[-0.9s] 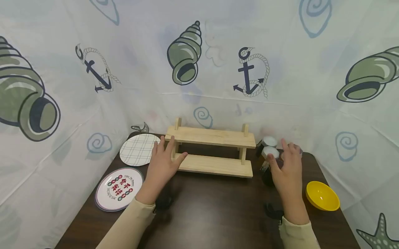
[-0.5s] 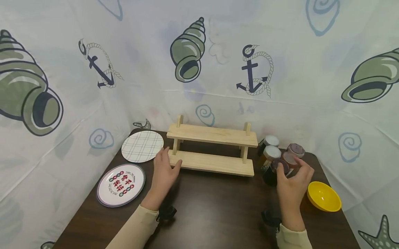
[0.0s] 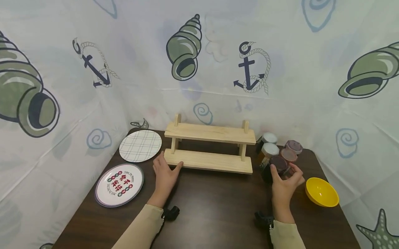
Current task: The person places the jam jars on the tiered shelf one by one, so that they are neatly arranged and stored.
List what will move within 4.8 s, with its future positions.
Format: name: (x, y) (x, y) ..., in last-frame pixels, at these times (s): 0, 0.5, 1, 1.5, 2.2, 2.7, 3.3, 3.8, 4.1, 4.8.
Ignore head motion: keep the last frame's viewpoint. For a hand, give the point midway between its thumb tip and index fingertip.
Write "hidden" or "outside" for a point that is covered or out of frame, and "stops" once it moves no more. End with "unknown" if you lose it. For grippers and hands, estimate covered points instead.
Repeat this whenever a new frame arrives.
dark purple jam jar with dark lid: (274, 170) (275, 168) (274, 168) (274, 168) (273, 168) (272, 168) (273, 168) (266, 153) (254, 146) (217, 135)
right hand: (276, 163) (272, 164) (272, 165) (270, 165) (268, 164) (266, 165) (269, 164) (262, 150) (250, 140) (210, 130)

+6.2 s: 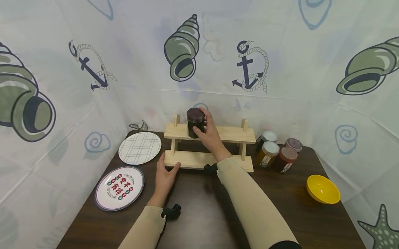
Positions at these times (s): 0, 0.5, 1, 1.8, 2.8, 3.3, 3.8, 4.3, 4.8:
dark purple jam jar with dark lid: (196, 122) (192, 121) (191, 121) (188, 120) stops
right hand: (192, 117) (190, 121) (188, 125) (187, 125) (201, 132) (246, 137) (274, 145) (282, 152) (281, 153)

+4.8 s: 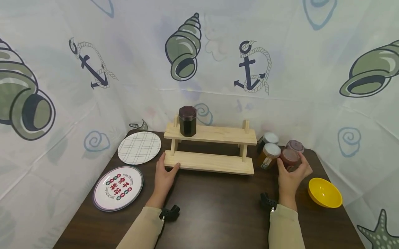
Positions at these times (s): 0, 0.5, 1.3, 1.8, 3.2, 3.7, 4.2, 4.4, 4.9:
red jam jar: (287, 160) (287, 160) (289, 162) (297, 162) (241, 137) (225, 132) (217, 127) (215, 125) (214, 124)
right hand: (283, 155) (281, 158) (284, 157) (292, 155) (237, 134) (221, 128) (211, 122) stops

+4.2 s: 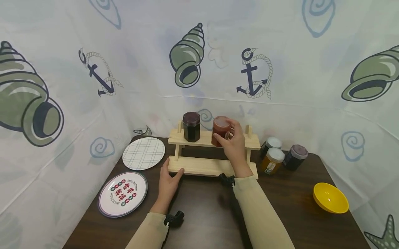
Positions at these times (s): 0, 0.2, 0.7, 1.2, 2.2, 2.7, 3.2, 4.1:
right hand: (215, 126) (213, 126) (212, 125) (212, 127) (211, 127) (213, 127) (227, 131) (279, 145)

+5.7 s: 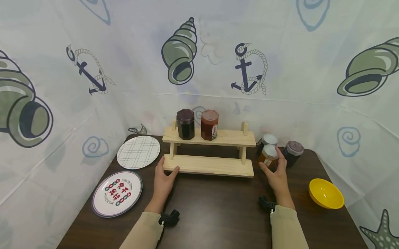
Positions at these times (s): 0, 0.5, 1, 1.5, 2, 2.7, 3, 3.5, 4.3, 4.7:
orange jam jar with white lid: (268, 156) (268, 157) (269, 159) (270, 159) (272, 161) (280, 158) (280, 152) (264, 144) (243, 133) (238, 128)
right hand: (263, 156) (263, 156) (264, 157) (265, 157) (268, 156) (279, 156) (279, 149) (262, 140) (240, 128) (231, 122)

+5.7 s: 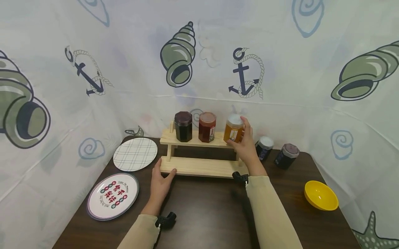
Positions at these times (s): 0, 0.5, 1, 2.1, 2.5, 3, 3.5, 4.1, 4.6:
right hand: (229, 129) (228, 129) (228, 130) (277, 138) (293, 143) (288, 150) (284, 153) stops

